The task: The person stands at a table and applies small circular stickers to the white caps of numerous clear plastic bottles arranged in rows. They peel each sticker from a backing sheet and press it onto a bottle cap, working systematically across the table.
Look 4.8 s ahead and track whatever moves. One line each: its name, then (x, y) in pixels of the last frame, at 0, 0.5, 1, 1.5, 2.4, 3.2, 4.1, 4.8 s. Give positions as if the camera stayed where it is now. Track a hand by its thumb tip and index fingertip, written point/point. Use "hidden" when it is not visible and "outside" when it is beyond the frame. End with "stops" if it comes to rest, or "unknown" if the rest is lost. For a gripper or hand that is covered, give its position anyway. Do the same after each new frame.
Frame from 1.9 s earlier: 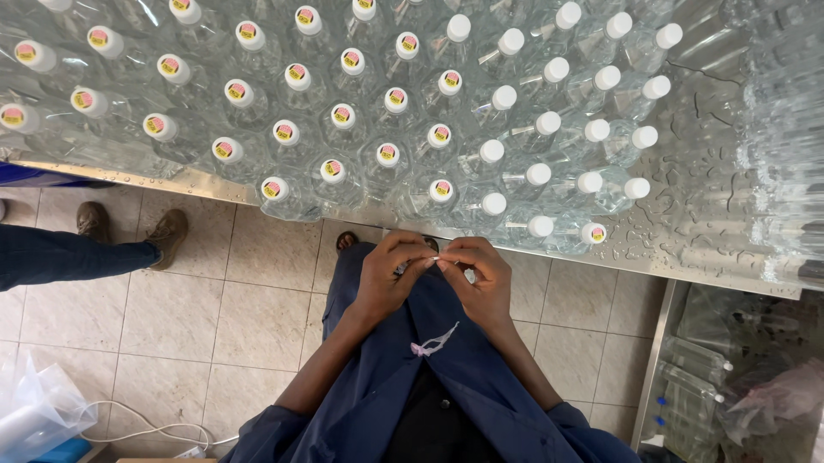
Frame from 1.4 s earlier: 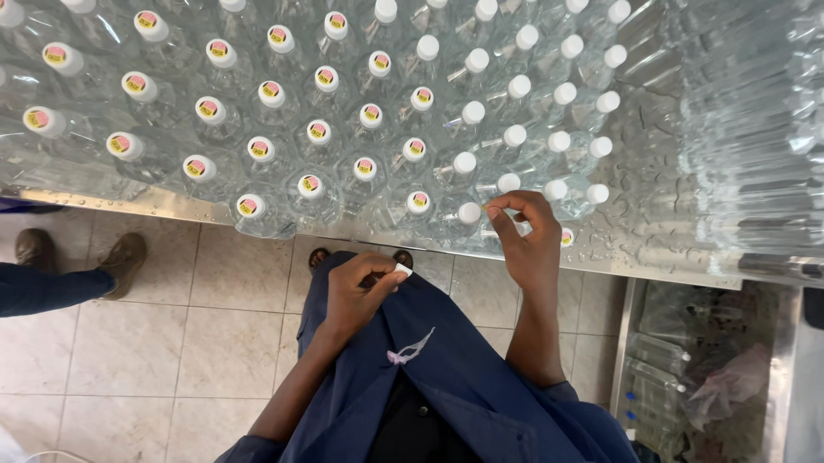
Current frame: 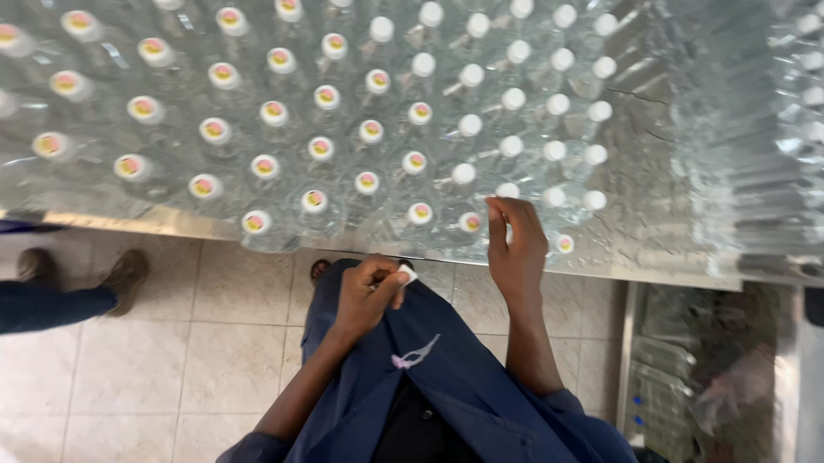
white sticker backing sheet: (407, 274) (397, 277) (389, 284) (419, 275) (416, 266) (441, 261) (429, 258) (415, 250)
round pink and yellow sticker: hidden hidden (396, 283) (472, 175) (462, 172) stops
round pink and yellow sticker: hidden hidden hidden hidden hidden (467, 254) (494, 155) (470, 126)
left hand: (407, 274)/(401, 281) (405, 281)/(401, 250) (391, 286)/(390, 278) (423, 273)/(414, 279) (417, 263)/(411, 270) (458, 261)/(437, 241) (430, 251)/(425, 256) (417, 242)/(411, 251)
right hand: (496, 208)/(487, 201) (408, 281)/(403, 267) (398, 286)/(400, 276) (477, 177)/(476, 172) (460, 170)/(466, 161) (463, 260)/(461, 245) (489, 159)/(489, 154) (473, 125)/(475, 113)

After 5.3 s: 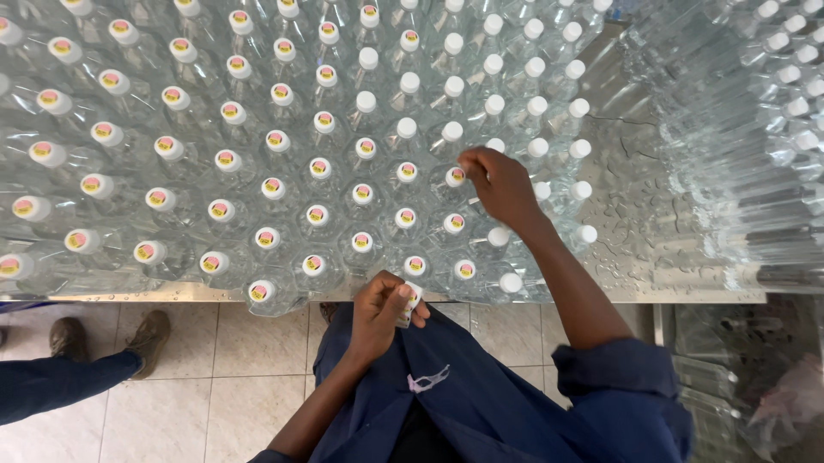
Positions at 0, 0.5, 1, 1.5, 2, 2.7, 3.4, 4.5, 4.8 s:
white sticker backing sheet: (411, 300) (425, 285) (429, 278) (402, 290) (398, 285) (396, 301) (436, 289) (403, 302) (388, 295)
round pink and yellow sticker: hidden hidden (433, 272) (457, 128) (457, 129) (453, 130) (459, 134) stops
round pink and yellow sticker: hidden hidden hidden hidden hidden hidden (441, 285) (414, 122) (414, 122)
left hand: (406, 284)/(411, 298) (423, 286)/(417, 280) (435, 283)/(427, 290) (403, 287)/(399, 300) (397, 280)/(396, 293) (395, 297)/(389, 306) (447, 292)/(432, 277) (408, 299)/(398, 311) (395, 294)/(386, 306)
right hand: (466, 162)/(461, 160) (435, 282)/(429, 273) (438, 266)/(432, 260) (463, 123)/(464, 119) (465, 123)/(464, 121) (447, 121)/(444, 127) (454, 284)/(443, 274) (420, 120)/(420, 118) (418, 118)/(419, 114)

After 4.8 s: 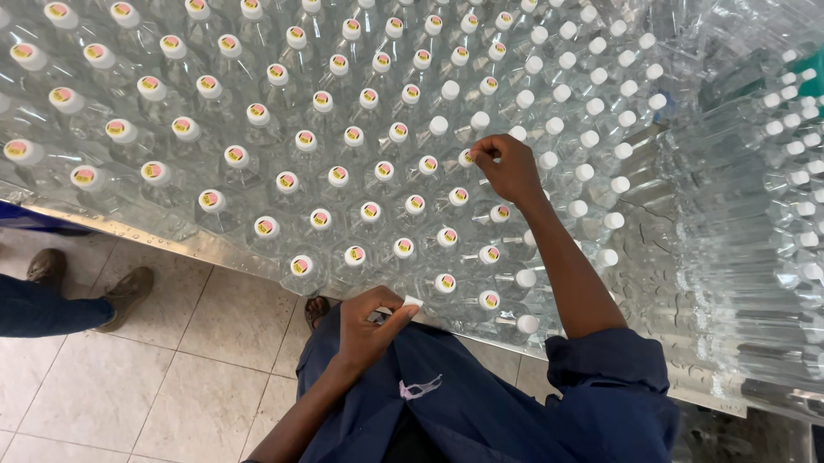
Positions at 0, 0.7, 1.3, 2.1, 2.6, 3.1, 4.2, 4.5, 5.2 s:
white sticker backing sheet: (412, 305) (415, 304) (445, 313) (461, 306) (417, 303) (372, 291) (391, 275) (426, 266) (472, 274)
round pink and yellow sticker: hidden hidden hidden (463, 303) (458, 129) (450, 127) (441, 127) stops
left hand: (419, 305)/(407, 315) (418, 300)/(411, 312) (447, 316)/(434, 317) (465, 308)/(458, 304) (420, 301)/(414, 309) (371, 292)/(367, 302) (394, 278)/(383, 290) (426, 274)/(423, 246) (471, 279)/(470, 271)
right hand: (474, 153)/(475, 150) (465, 146)/(466, 147) (462, 313)/(450, 304) (476, 304)/(472, 301) (461, 124)/(462, 126) (452, 124)/(452, 125) (395, 280)/(391, 261) (439, 267)/(433, 254) (482, 269)/(477, 263)

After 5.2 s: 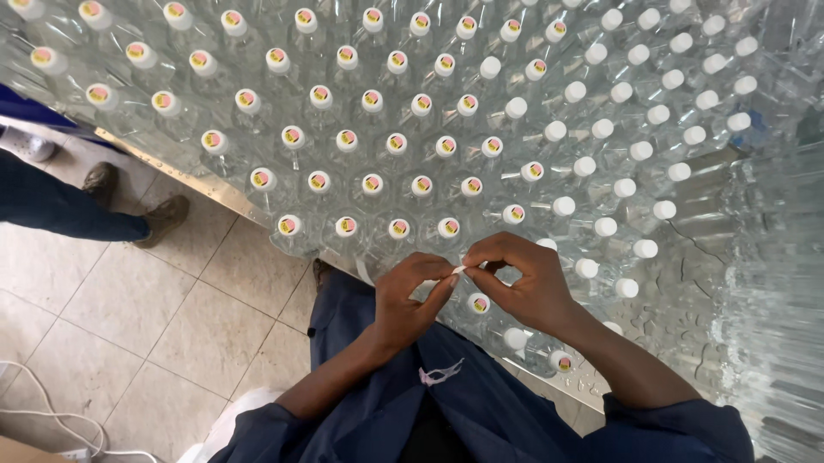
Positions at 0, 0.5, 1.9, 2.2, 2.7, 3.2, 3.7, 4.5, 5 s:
white sticker backing sheet: (457, 271) (440, 263) (394, 265) (393, 264) (407, 241) (410, 239) (413, 259) (397, 257) (398, 258)
round pink and yellow sticker: hidden (446, 254) (503, 101) (508, 106) stops
round pink and yellow sticker: hidden hidden hidden hidden hidden (413, 236) (472, 148) (491, 72) (487, 74)
left hand: (456, 276)/(457, 268) (439, 268)/(433, 277) (391, 264)/(387, 277) (391, 259)/(388, 279) (405, 249)/(397, 244) (411, 241)/(410, 233) (417, 253)/(406, 263) (394, 251)/(392, 266) (395, 252)/(392, 266)
right hand: (469, 269)/(464, 260) (453, 255)/(450, 249) (509, 98)/(521, 110) (529, 102)/(517, 111) (414, 244)/(408, 229) (422, 241)/(416, 228) (474, 150)/(475, 145) (497, 71)/(496, 75) (490, 64)/(490, 73)

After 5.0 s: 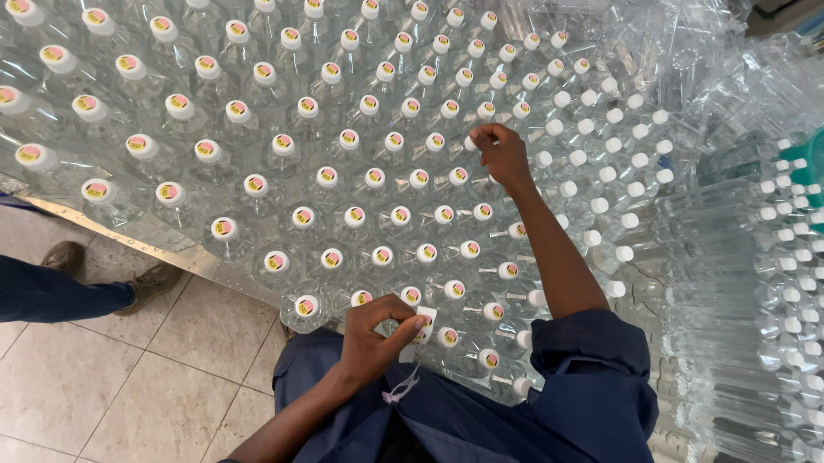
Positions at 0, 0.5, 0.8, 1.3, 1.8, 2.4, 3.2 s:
white sticker backing sheet: (425, 323) (424, 309) (430, 298) (431, 306) (422, 319) (422, 321) (431, 329)
round pink and yellow sticker: hidden hidden (436, 293) (440, 287) (534, 190) stops
left hand: (423, 318)/(418, 331) (427, 302)/(417, 314) (434, 306)/(422, 282) (434, 304)/(424, 314) (423, 312)/(419, 325) (424, 312)/(419, 325) (433, 321)/(428, 338)
right hand: (473, 132)/(472, 138) (434, 304)/(430, 277) (441, 297)/(436, 287) (442, 291)/(439, 284) (541, 187)/(536, 189) (536, 189)/(534, 193) (533, 182)/(530, 191)

